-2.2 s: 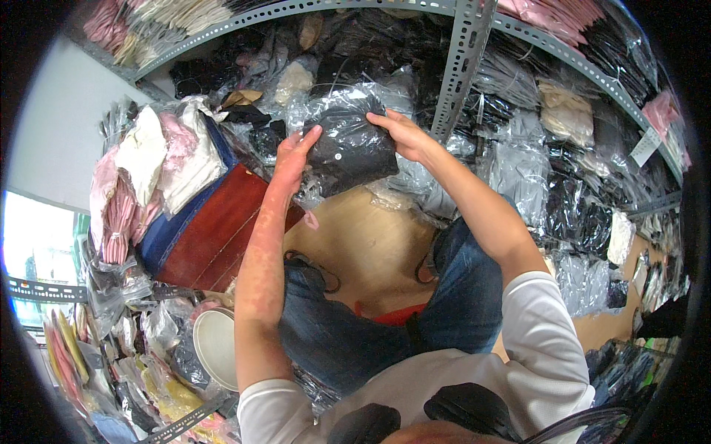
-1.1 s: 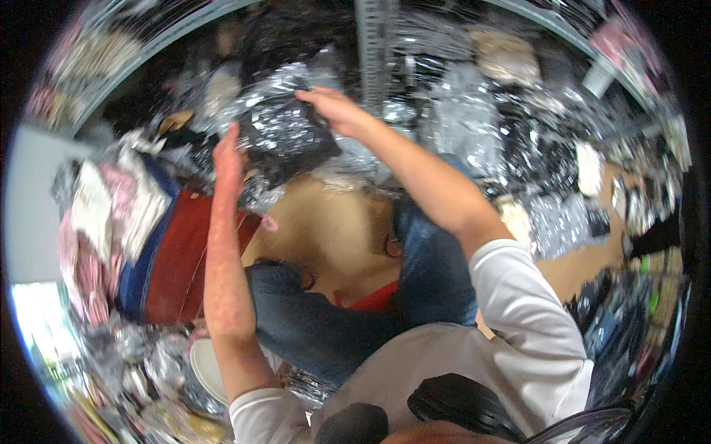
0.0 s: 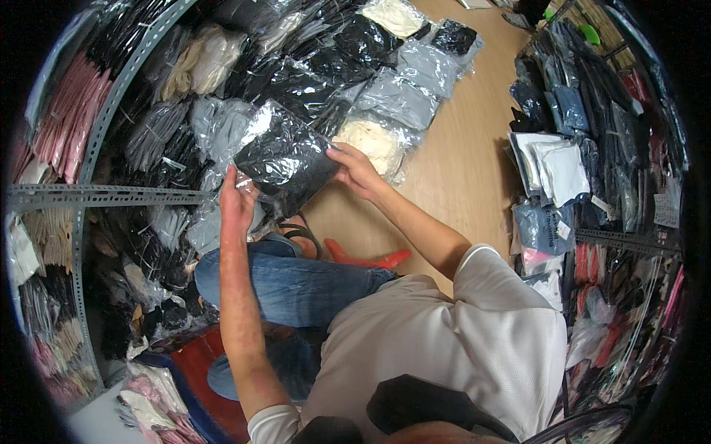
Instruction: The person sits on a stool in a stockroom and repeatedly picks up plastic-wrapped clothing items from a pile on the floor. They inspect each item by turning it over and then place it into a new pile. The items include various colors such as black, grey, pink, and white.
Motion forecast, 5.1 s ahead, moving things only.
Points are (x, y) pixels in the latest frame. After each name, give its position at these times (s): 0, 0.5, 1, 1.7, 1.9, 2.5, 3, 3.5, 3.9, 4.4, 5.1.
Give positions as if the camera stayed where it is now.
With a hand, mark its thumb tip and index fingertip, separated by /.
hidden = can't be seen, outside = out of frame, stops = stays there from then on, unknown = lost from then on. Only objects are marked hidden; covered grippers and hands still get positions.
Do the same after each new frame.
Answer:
black garment in clear plastic bag: (284, 159) (297, 144) (300, 141) (322, 149) (362, 133) (351, 132) (319, 147) (310, 150) (415, 118) (434, 48) (385, 86)
left hand: (232, 166)/(241, 167) (244, 156)/(246, 160) (244, 152)/(251, 145) (269, 158)/(277, 156) (290, 167)/(296, 167) (311, 173)/(319, 160) (315, 179)/(306, 154) (302, 164)/(299, 152) (299, 158)/(304, 158) (300, 161)/(305, 167) (167, 199)/(168, 190)
right hand: (332, 150)/(325, 150) (325, 150)/(310, 150) (325, 158)/(316, 147) (350, 150)/(351, 131) (388, 130)/(390, 113) (414, 125)/(394, 114) (382, 133)/(369, 118) (370, 126)/(362, 122) (437, 103)/(433, 98) (463, 42)/(466, 40) (285, 121)/(281, 116)

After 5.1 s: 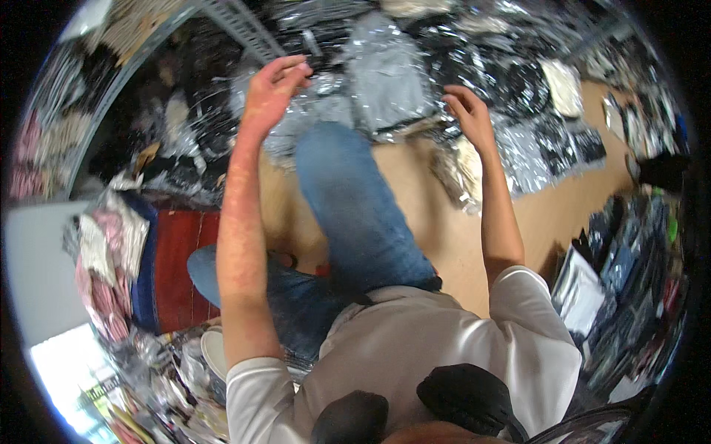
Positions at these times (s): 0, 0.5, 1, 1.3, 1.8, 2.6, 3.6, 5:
left hand: (300, 70)/(303, 63) (197, 169)/(200, 169) (213, 199)/(209, 193) (213, 203)/(210, 200) (211, 205)/(210, 206) (206, 210)/(205, 212) (207, 194)/(203, 189) (198, 179)/(202, 178)
right hand: (449, 97)/(446, 90) (253, 103)/(248, 92) (253, 146)/(248, 139) (262, 134)/(258, 124) (267, 135)/(264, 125) (260, 146)/(256, 137) (246, 150)/(242, 141) (242, 167)/(235, 160)

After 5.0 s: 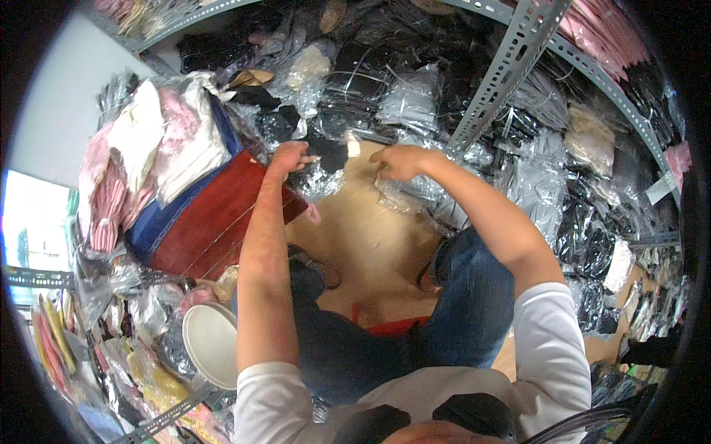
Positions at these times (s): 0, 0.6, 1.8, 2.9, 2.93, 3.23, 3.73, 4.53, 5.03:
grey garment in clear plastic bag: (307, 100) (307, 100) (365, 139) (355, 163) (356, 161) (354, 162) (351, 138) (361, 127) (372, 123)
left hand: (309, 143)/(311, 144) (313, 107)/(314, 104) (368, 216)/(381, 190) (335, 152)/(323, 142) (340, 153)/(328, 143) (318, 127)/(319, 128) (335, 142)/(339, 135) (351, 142)/(347, 136) (389, 180)/(371, 153)
right hand: (381, 178)/(372, 162) (411, 176)/(400, 160) (407, 141)/(389, 133) (376, 173)/(368, 140) (372, 174)/(367, 142) (368, 151)/(365, 135) (385, 131)/(375, 134) (385, 137)/(386, 122) (403, 114)/(403, 111)

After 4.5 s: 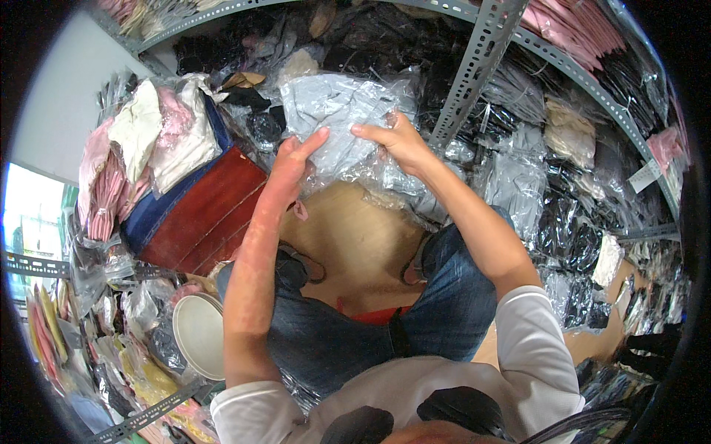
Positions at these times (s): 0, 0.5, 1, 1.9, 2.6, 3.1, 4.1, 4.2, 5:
left hand: (325, 134)/(324, 131) (360, 168)/(345, 145) (338, 140)/(337, 133) (335, 141)/(334, 133) (336, 142)/(333, 132) (336, 142)/(334, 133) (338, 144)/(334, 134) (338, 144)/(333, 135) (342, 148)/(337, 139)
right hand: (355, 128)/(358, 117) (372, 108)/(374, 106) (369, 113)/(372, 110) (367, 117)/(371, 116) stops

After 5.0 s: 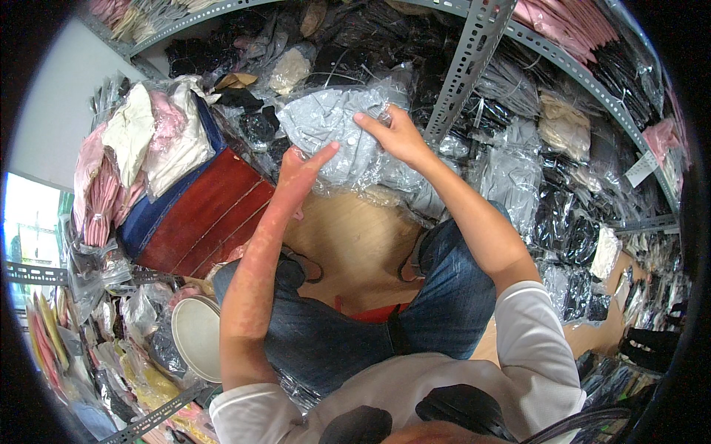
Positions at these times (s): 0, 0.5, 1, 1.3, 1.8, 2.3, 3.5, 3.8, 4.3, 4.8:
grey garment in clear plastic bag: (337, 133) (331, 133) (430, 128) (524, 217) (494, 271) (482, 258) (560, 291) (592, 291) (552, 291) (552, 291)
left hand: (335, 146)/(330, 137) (315, 123)/(313, 118) (441, 96)/(430, 92) (535, 205)/(530, 212) (508, 264)/(503, 248) (505, 242)/(490, 232) (518, 240)/(506, 239) (515, 243)/(505, 240) (509, 253)/(505, 245) (511, 251)/(509, 246)
right hand: (359, 119)/(361, 116) (352, 118)/(354, 112) (479, 138)/(486, 108) (558, 232)/(555, 217) (508, 289)/(510, 278) (498, 278)/(493, 270) (577, 316)/(577, 307) (601, 323)/(603, 314) (538, 326)/(543, 328) (532, 290)/(533, 284)

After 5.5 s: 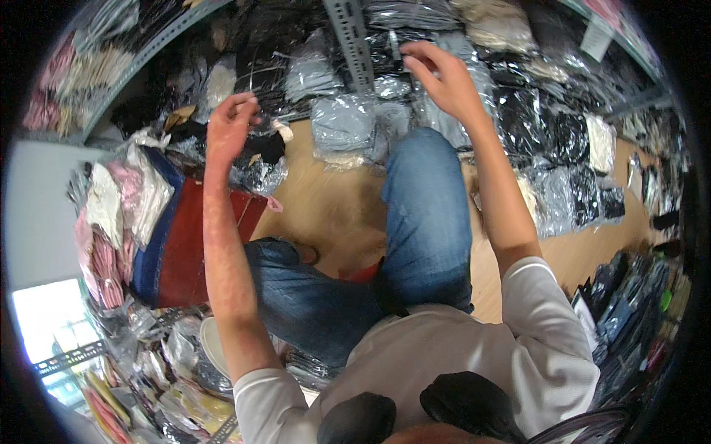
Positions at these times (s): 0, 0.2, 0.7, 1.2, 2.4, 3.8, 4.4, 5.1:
crumpled black garment with tan paper insert: (264, 149) (264, 149) (264, 149) (264, 149) (253, 141) (245, 123) (245, 101) (247, 129)
left hand: (253, 101)/(254, 97) (220, 130)/(220, 126) (209, 190)/(204, 185) (231, 194)/(228, 191) (235, 201)/(229, 199) (214, 128)/(231, 125) (207, 126)/(225, 121) (221, 126)/(235, 122)
right hand: (410, 63)/(407, 51) (298, 82)/(291, 67) (301, 171)/(291, 161) (286, 158)/(283, 150) (233, 129)/(239, 130) (272, 118)/(247, 117) (262, 70)/(260, 61) (266, 127)/(244, 99)

